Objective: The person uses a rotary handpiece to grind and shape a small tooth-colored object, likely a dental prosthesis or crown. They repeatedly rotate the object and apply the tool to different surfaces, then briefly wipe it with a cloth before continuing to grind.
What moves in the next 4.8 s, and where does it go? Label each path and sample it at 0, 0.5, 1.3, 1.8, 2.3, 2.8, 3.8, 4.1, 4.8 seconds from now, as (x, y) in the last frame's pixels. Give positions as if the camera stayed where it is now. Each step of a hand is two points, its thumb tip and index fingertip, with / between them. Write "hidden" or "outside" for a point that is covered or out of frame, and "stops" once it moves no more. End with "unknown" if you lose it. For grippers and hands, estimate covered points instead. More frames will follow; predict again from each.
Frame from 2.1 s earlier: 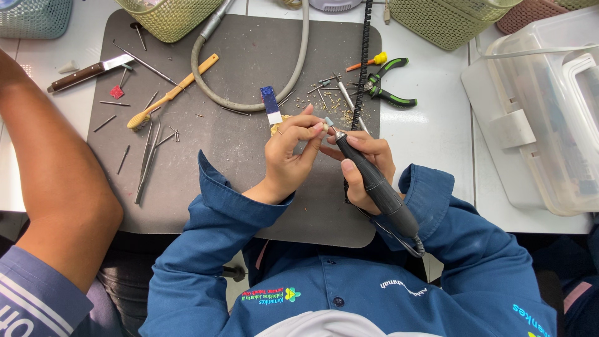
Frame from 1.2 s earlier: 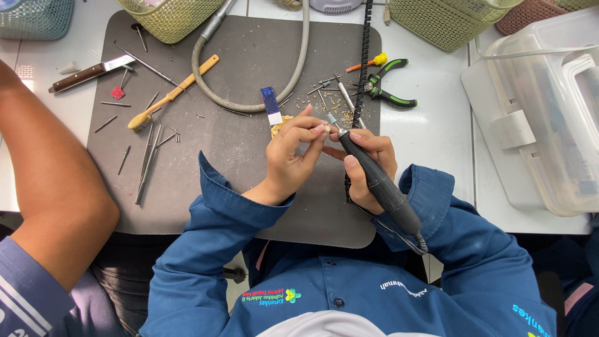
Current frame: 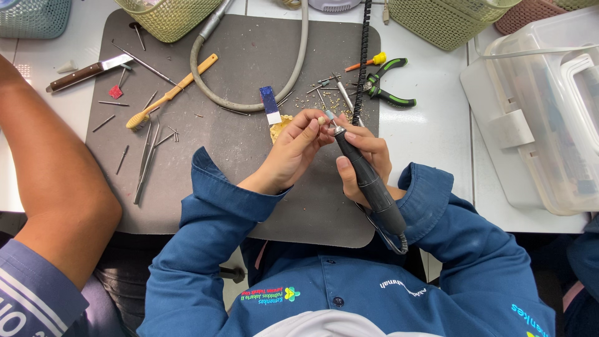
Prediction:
right hand: (342, 157)/(351, 138) (334, 160)/(346, 141) (336, 164)/(344, 146) (337, 164)/(345, 145) (338, 164)/(346, 145) (337, 165)/(345, 147) (346, 156)/(356, 136) (347, 162)/(358, 143) (347, 170)/(357, 150)

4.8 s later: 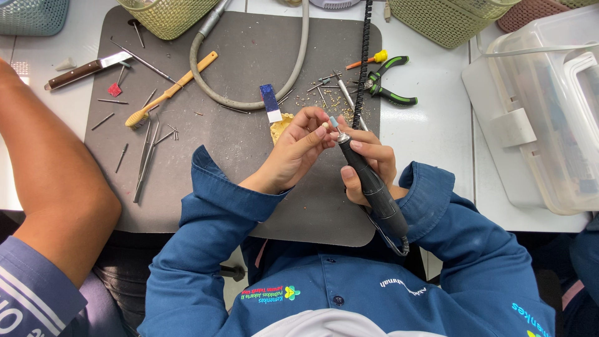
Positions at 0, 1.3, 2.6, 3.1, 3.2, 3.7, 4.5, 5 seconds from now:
small tooth-colored dental crown: (326, 126) (330, 133) (327, 144) (328, 149) (327, 149) (329, 133) (322, 131) (322, 132)
left hand: (320, 127)/(325, 121) (324, 133)/(327, 131) (324, 147)/(321, 139) (324, 151)/(318, 145) (323, 152)/(317, 144) (317, 134)/(321, 126) (311, 130)/(319, 125) (311, 133)/(313, 113)
right hand: (346, 167)/(356, 146) (354, 155)/(362, 132) (354, 164)/(361, 140) (355, 172)/(362, 147) (355, 172)/(362, 150) (351, 180)/(360, 157) (346, 168)/(354, 148) (341, 171)/(348, 151)

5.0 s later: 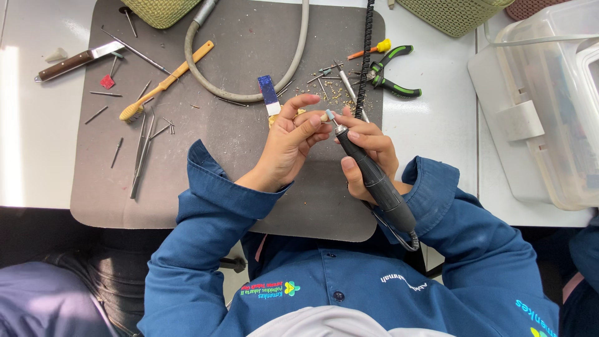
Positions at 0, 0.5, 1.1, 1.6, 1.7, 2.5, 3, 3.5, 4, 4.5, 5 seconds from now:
black rotary handpiece: (376, 180) (372, 181) (380, 165) (372, 148) (374, 145) (378, 154) (372, 168) (371, 175) stops
small tooth-colored dental crown: (324, 118) (321, 119) (333, 98) (330, 82) (332, 78) (334, 89) (324, 107) (323, 111) stops
left hand: (313, 119)/(314, 99) (314, 119)/(314, 101) (323, 103)/(325, 88) (320, 85)/(328, 72) (322, 87)/(328, 73) (321, 95)/(325, 80) (315, 109)/(318, 96) (315, 113)/(317, 102) stops
right hand: (346, 158)/(353, 137) (341, 161)/(348, 141) (352, 139)/(361, 117) (346, 125)/(357, 101) (346, 122)/(358, 98) (350, 130)/(361, 105) (344, 146)/(351, 125) (342, 152)/(349, 132) stops

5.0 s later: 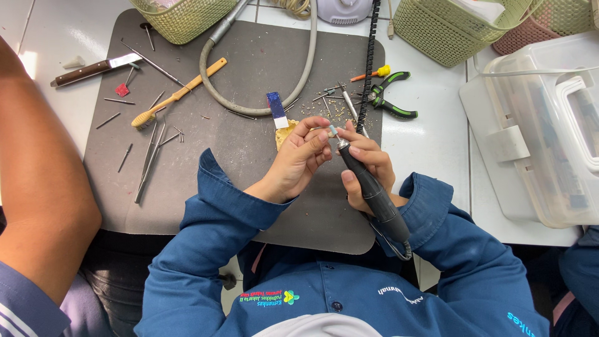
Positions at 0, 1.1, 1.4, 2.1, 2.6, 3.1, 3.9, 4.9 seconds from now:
black rotary handpiece: (373, 193) (374, 193) (374, 193) (372, 192) (373, 190) (371, 169) (338, 187) (343, 191)
left hand: (321, 134)/(325, 123) (320, 134)/(323, 121) (320, 132)/(323, 121) (320, 133)/(323, 120) (319, 132)/(320, 119) (294, 120)/(297, 103) (313, 129)/(320, 120) (308, 133)/(319, 120)
right hand: (345, 172)/(353, 153) (348, 171)/(355, 152) (345, 173)/(352, 155) (343, 172)/(352, 152) (345, 166)/(354, 148) (343, 146)/(342, 131) (347, 166)/(337, 154) (356, 157)/(346, 152)

